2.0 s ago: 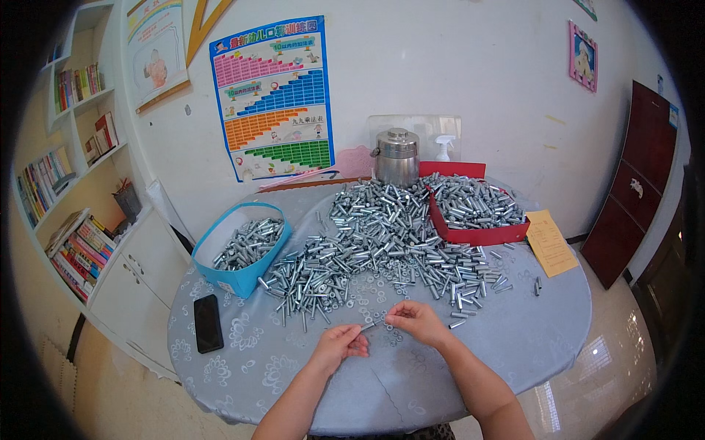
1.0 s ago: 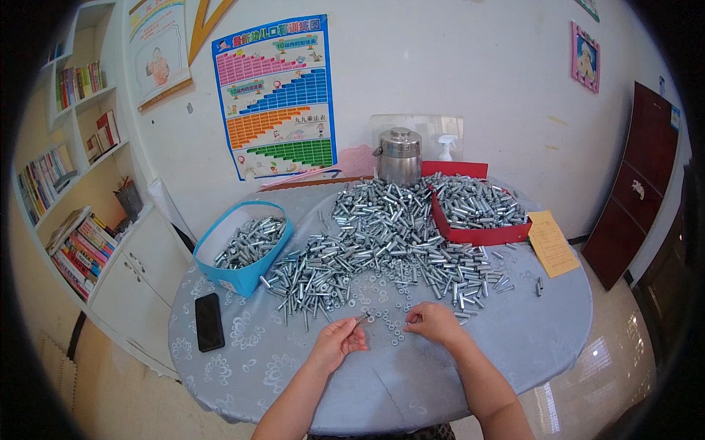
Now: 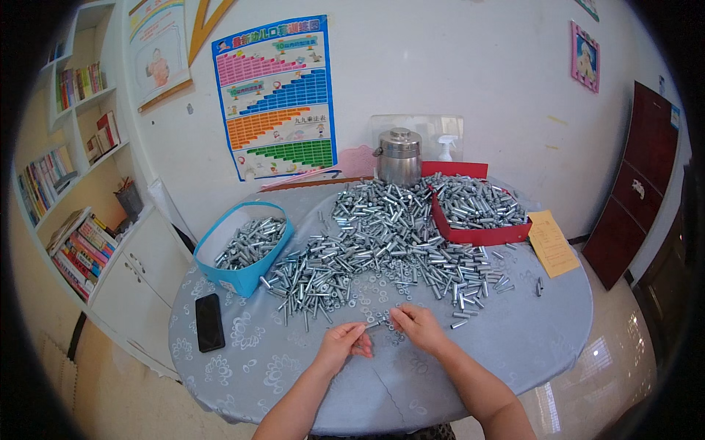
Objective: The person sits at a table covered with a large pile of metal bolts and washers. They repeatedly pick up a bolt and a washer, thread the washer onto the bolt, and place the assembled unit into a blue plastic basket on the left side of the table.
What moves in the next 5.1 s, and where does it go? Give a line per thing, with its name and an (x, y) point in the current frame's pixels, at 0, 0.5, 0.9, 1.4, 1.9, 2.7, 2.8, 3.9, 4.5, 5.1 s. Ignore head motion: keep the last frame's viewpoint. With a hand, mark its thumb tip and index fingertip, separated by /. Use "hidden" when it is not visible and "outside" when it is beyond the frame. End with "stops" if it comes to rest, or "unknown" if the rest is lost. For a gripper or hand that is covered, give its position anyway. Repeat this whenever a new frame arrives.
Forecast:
metal bolt: (372, 326) (369, 322) (368, 320) (354, 312) hidden hidden hidden hidden hidden hidden
metal sleeve: hidden hidden hidden hidden (430, 294) (419, 291) (416, 290) (382, 320) hidden hidden
left hand: (361, 327)/(370, 327) (355, 324)/(363, 323) (355, 324)/(364, 322) (342, 317)/(349, 313) (265, 258)/(262, 249) (318, 295)/(318, 292) (315, 295)/(317, 291) (360, 323)/(364, 320) (353, 320)/(358, 315) (358, 323)/(362, 319)
right hand: (394, 312)/(393, 321) (392, 313)/(383, 317) (392, 313)/(382, 315) (426, 296)/(431, 290) (431, 300)/(434, 292) (421, 299)/(423, 288) (419, 299)/(421, 288) (385, 323)/(385, 317) (405, 323)/(407, 318) (400, 326)/(403, 318)

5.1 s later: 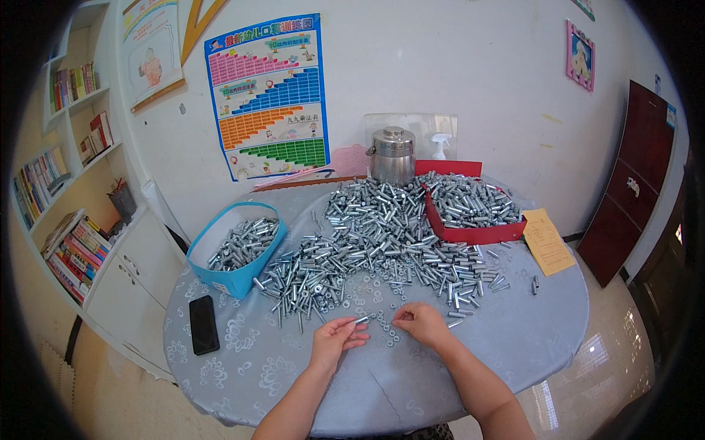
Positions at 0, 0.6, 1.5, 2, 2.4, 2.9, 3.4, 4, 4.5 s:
metal bolt: (361, 320) (370, 326) (367, 325) (370, 327) (361, 320) (370, 325) (373, 329) (365, 323) (365, 322)
small hex nut: hidden hidden hidden hidden (389, 343) (383, 320) (382, 325) (377, 320) (378, 318)
left hand: (352, 324)/(357, 320) (359, 328)/(365, 327) (356, 326)/(362, 326) (359, 328)/(366, 328) (349, 323)/(358, 323) (357, 326)/(365, 328) (361, 328)/(367, 331) (353, 323)/(359, 325) (352, 322)/(358, 324)
right hand: (395, 326)/(398, 318) (385, 322)/(382, 315) (388, 318)/(386, 317) (385, 320)/(381, 319) (394, 348)/(391, 337) (387, 325)/(385, 314) (387, 325)/(389, 322) (390, 314)/(383, 323) (388, 315)/(381, 322)

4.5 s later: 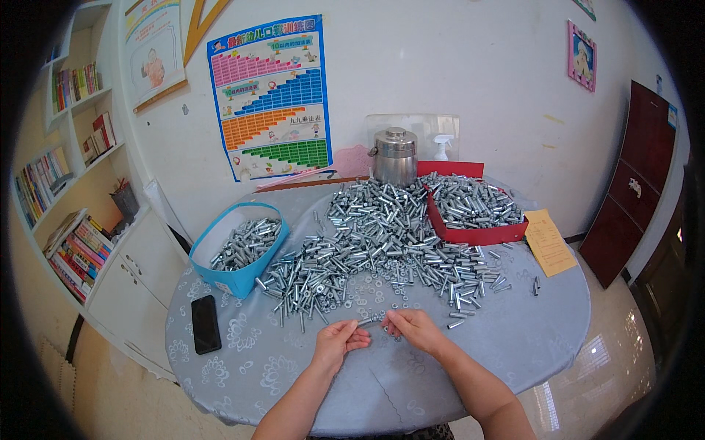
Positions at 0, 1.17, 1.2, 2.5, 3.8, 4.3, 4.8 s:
metal sleeve: hidden hidden hidden hidden hidden (406, 296) (375, 318)
left hand: (353, 322)/(360, 324) (312, 315)/(304, 316) (313, 318)/(303, 319) (342, 325)/(338, 327) (338, 323)/(334, 325) (343, 324)/(341, 322) (348, 327)/(347, 325)
right hand: (389, 315)/(382, 322) (431, 282)/(425, 282) (437, 276)/(432, 275) (435, 308)/(441, 300) (459, 300)/(461, 294) (409, 303)/(410, 295) (380, 323)/(377, 314)

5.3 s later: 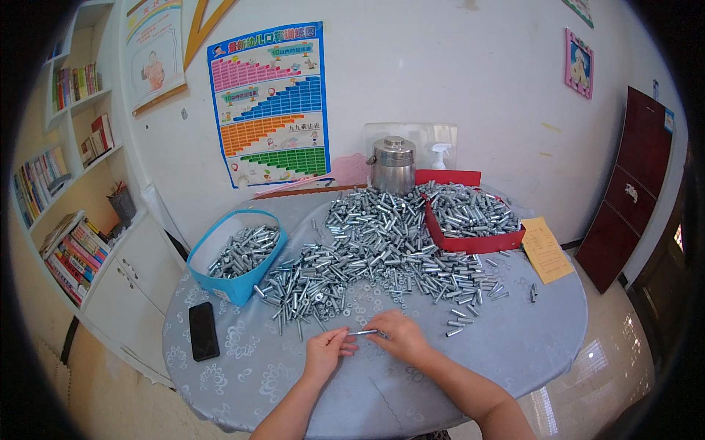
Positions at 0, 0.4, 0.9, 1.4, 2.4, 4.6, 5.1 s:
metal bolt: (356, 333) (358, 333) (350, 326) (341, 324) (355, 331) stops
right hand: (371, 337)/(369, 328) (366, 338)/(364, 328) (367, 325)/(369, 315) (369, 332)/(372, 326) (367, 326)/(361, 318) (381, 324)/(383, 317) (374, 325)/(373, 316)

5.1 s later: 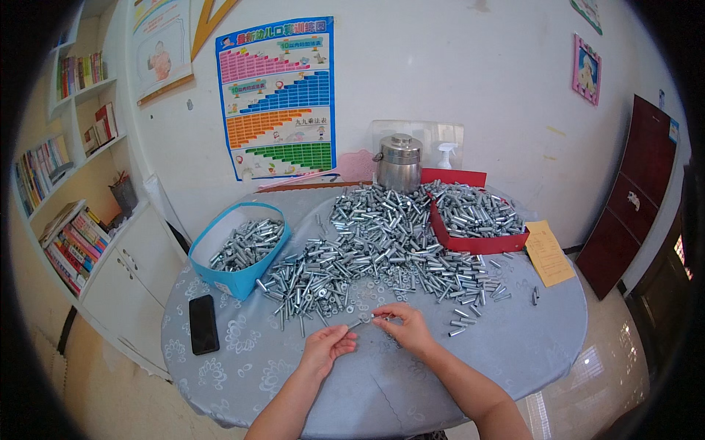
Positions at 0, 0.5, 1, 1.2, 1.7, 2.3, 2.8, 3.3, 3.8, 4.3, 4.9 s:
metal bolt: (356, 324) (361, 329) (355, 324) (355, 324) (346, 319) (265, 286) hidden hidden hidden hidden hidden
metal bolt: hidden hidden hidden hidden hidden hidden hidden (298, 304) (360, 329) (362, 334) (346, 327)
metal sleeve: hidden hidden hidden hidden hidden (412, 296) (411, 295) (413, 293) (382, 312) (369, 326) hidden
left hand: (342, 327)/(347, 329) (348, 331)/(353, 332) (341, 327)/(345, 328) (342, 327)/(346, 328) (333, 323)/(337, 321) (278, 289)/(277, 286) (289, 291)/(286, 288) (302, 295)/(294, 292) (365, 337)/(360, 330) (365, 340)/(360, 334) (349, 327)/(344, 313)
right hand: (377, 323)/(376, 314) (379, 319)/(378, 326) (379, 318)/(371, 320) (379, 319)/(370, 318) (388, 314)/(386, 319) (415, 300)/(413, 294) (417, 301)/(417, 295) (414, 298)/(415, 293) (380, 320)/(386, 299) (375, 326)/(373, 319) (370, 326)/(368, 318)

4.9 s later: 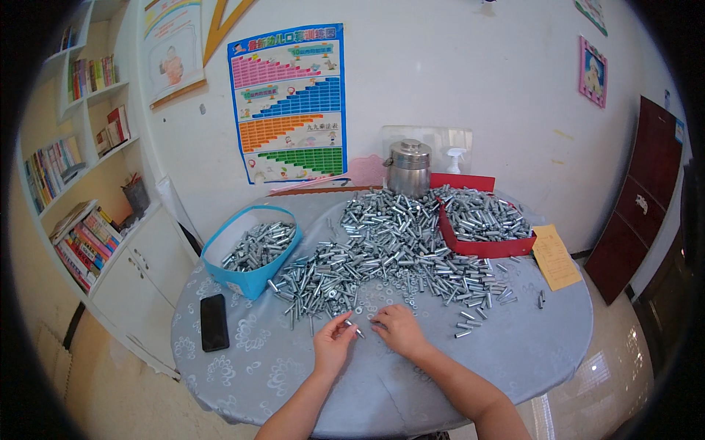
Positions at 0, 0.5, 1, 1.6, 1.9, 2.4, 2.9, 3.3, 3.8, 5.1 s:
metal bolt: (354, 328) (358, 328) (360, 329) (358, 323) (362, 326) (370, 331) (366, 328) (359, 324) (371, 330) (366, 326)
small hex nut: hidden hidden hidden hidden hidden hidden hidden (402, 347) (384, 326) (376, 323)
left hand: (356, 328)/(352, 314) (348, 325)/(349, 320) (349, 326)/(354, 327) (347, 325)/(353, 326) (352, 327)/(357, 329) (358, 331)/(362, 333) (354, 330)/(359, 332) stops
right hand: (377, 327)/(376, 320) (382, 323)/(383, 321) (374, 329)/(375, 323) (396, 345)/(394, 338) (390, 334)/(392, 331) (387, 329)/(385, 326) (395, 333)/(402, 328) (403, 349)/(411, 341) (389, 332)/(389, 323) (389, 323)/(382, 330)

